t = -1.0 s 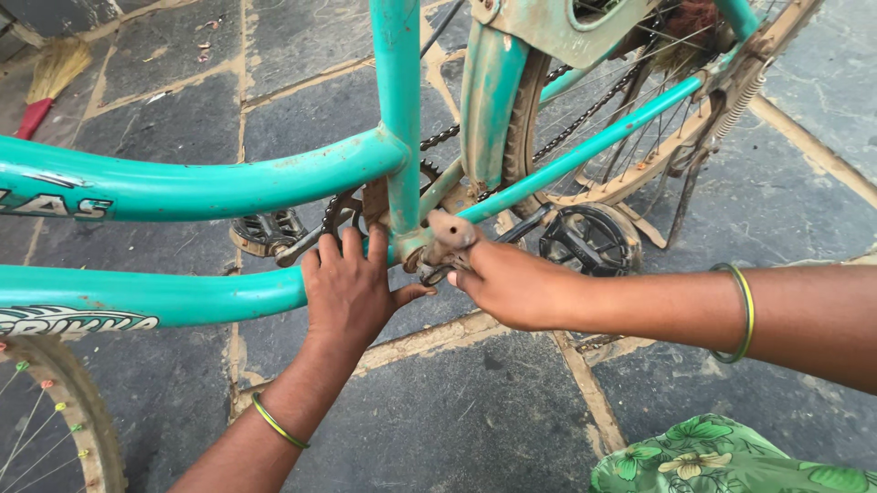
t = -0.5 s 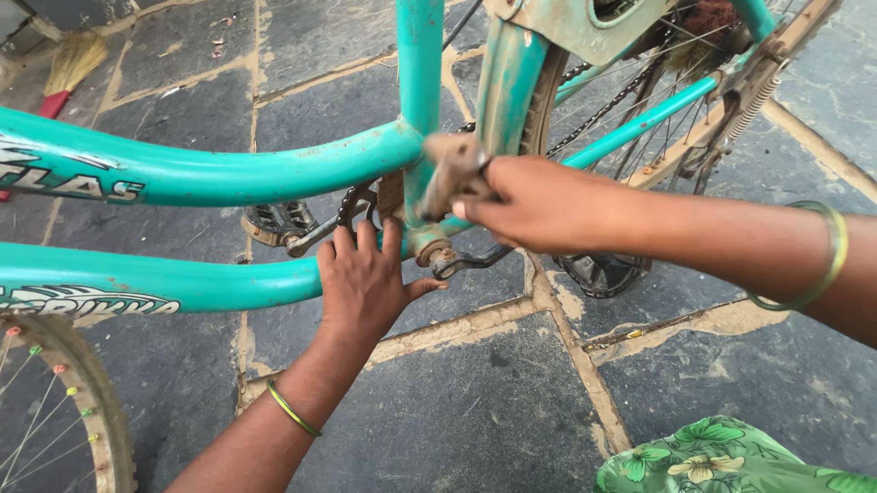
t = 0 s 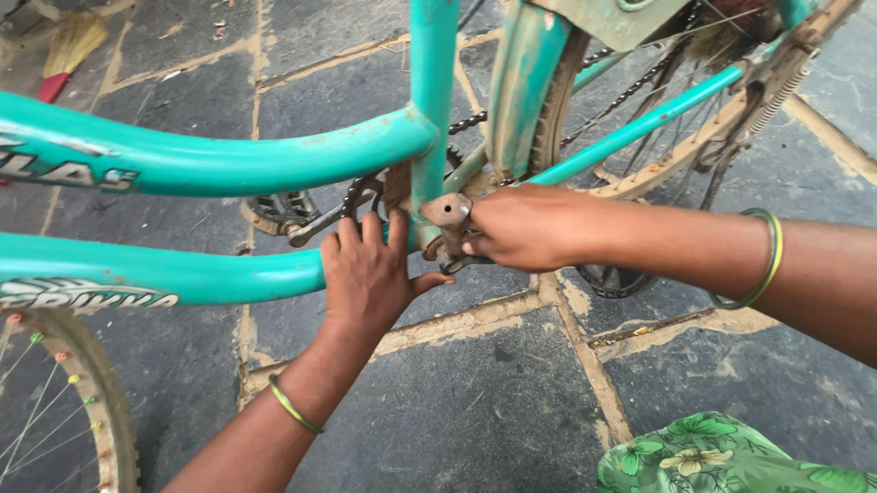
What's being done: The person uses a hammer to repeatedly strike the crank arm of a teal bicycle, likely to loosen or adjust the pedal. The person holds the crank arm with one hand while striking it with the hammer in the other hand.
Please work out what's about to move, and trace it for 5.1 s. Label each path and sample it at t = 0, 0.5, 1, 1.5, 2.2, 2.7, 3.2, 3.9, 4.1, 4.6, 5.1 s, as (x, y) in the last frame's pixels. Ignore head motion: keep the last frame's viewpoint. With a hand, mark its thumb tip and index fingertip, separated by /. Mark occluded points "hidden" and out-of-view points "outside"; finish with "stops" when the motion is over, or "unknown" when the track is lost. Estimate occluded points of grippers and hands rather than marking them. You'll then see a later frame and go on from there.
rusty metal hammer: (449, 219) (491, 205) (464, 234) (475, 212) (476, 197) (506, 165) (516, 144) (487, 185) (478, 138) (474, 175) (469, 198)
right hand: (470, 246)/(481, 238) (478, 219)/(471, 226) (488, 248)/(486, 216) (502, 233)/(481, 205) (478, 222)/(471, 204) (503, 204)/(495, 199) (510, 188)/(517, 174) (492, 210)/(504, 187) (482, 181)/(488, 154) (486, 206)/(495, 168) (487, 214)/(503, 183)

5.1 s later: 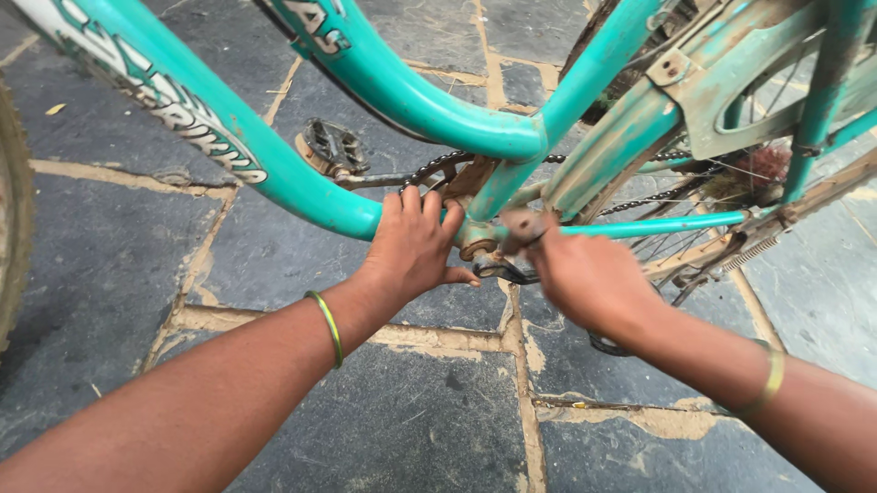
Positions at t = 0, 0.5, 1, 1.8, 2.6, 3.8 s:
rusty metal hammer: (522, 229) (548, 206) (571, 199) (532, 190) (523, 237) (522, 228)
right hand: (534, 248)/(555, 229) (557, 230)/(571, 197) (578, 225)/(594, 206) (530, 228)/(531, 203) (528, 255)/(520, 234) (512, 261)/(532, 277)

